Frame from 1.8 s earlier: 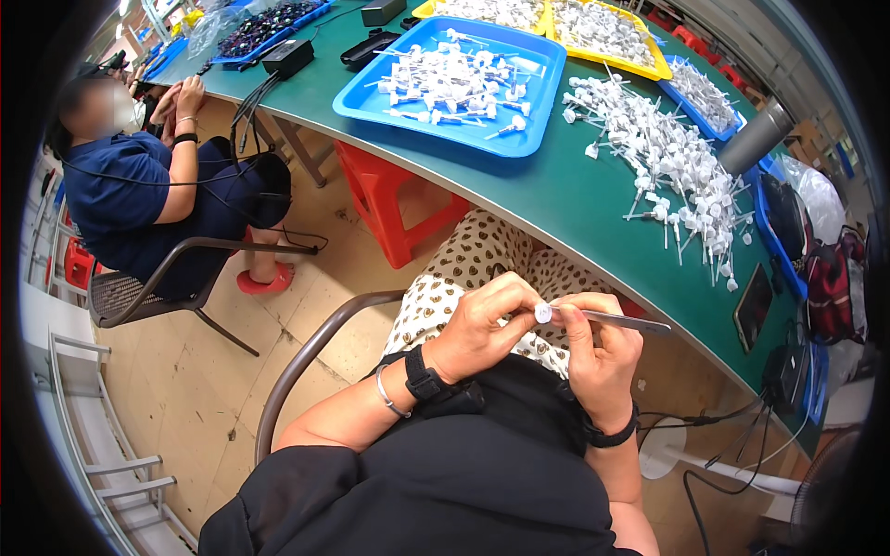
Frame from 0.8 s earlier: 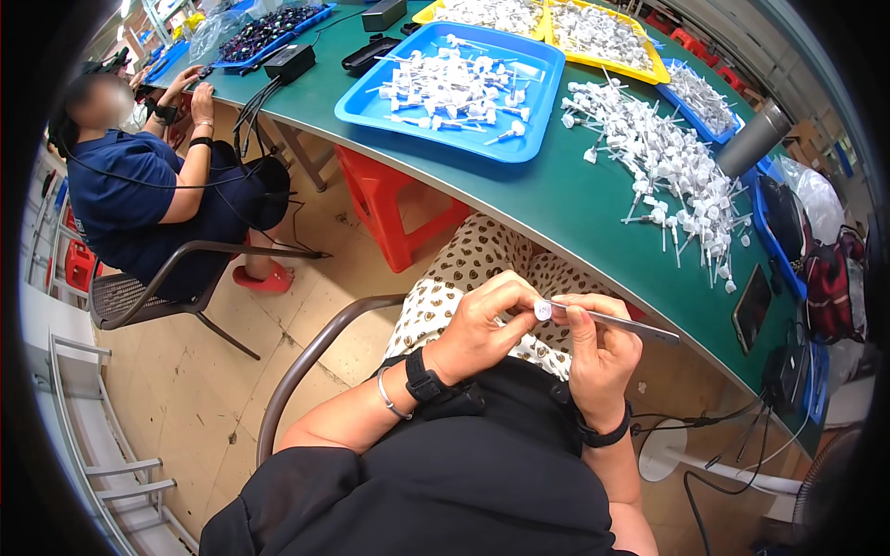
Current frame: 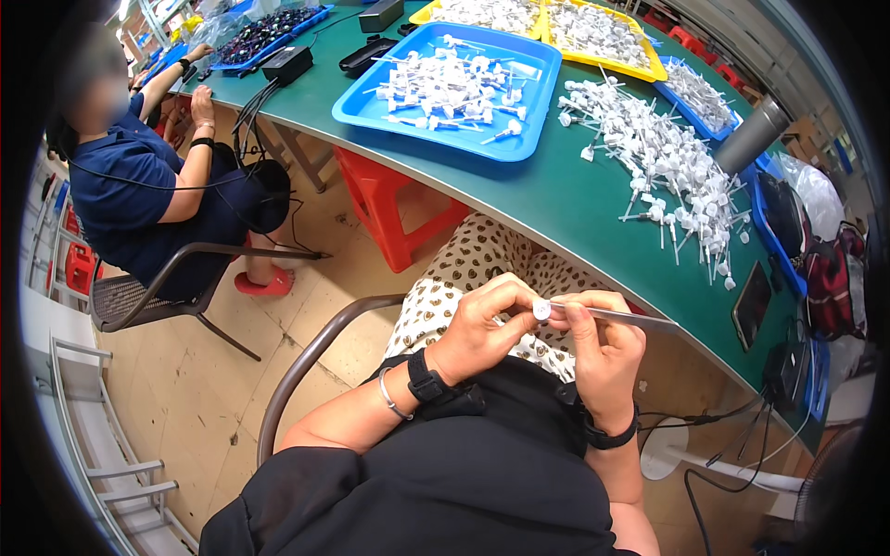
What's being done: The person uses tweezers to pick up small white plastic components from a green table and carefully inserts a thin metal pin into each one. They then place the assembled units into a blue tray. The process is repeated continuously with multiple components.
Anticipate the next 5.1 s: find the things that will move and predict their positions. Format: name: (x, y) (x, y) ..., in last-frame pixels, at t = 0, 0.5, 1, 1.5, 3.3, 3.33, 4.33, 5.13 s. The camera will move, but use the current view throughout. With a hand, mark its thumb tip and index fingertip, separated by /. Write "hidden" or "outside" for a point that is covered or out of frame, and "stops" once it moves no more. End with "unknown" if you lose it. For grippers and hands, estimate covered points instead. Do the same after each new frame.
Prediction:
metal tweezers: (615, 316) (613, 325) (614, 320) (615, 319) (640, 311) (642, 311) (656, 309) (711, 309)
white plastic stemmed component: (541, 309) (543, 306) (542, 308) (544, 308) (543, 262) (544, 262) (530, 245) hidden
left hand: (536, 316)/(540, 309) (536, 315)/(539, 309) (533, 314)/(538, 309) (535, 314)/(538, 309) (543, 274)/(550, 263) (542, 272)/(548, 265) (526, 249)/(534, 261) (522, 93)/(520, 69)
right hand: (570, 307)/(568, 303) (564, 310)/(567, 304) (566, 307)/(566, 300) (568, 305)/(568, 299) (611, 297)/(608, 286) (611, 298)/(608, 286) (627, 293)/(624, 285) (700, 295)/(689, 280)

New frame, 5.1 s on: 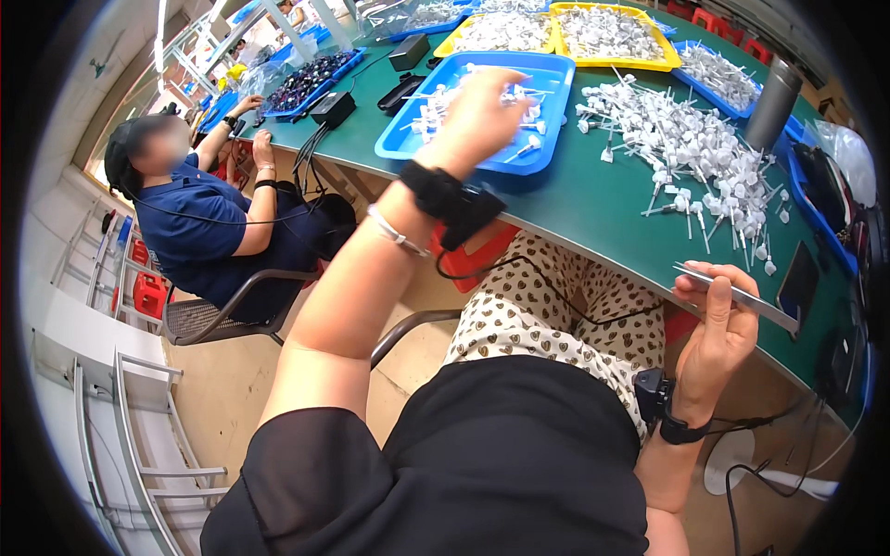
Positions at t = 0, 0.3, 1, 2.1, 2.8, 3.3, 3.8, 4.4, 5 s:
metal tweezers: (738, 295) (752, 296) (681, 297) (655, 308) stops
white plastic stemmed component: hidden hidden (596, 298) (584, 303) stops
left hand: (537, 109)/(532, 87) (615, 171)/(621, 168) (600, 315)/(611, 309) (581, 311)/(589, 300) stops
right hand: (724, 281)/(714, 267) (736, 279)/(722, 266) (650, 287)/(647, 273) (608, 297)/(608, 291) stops

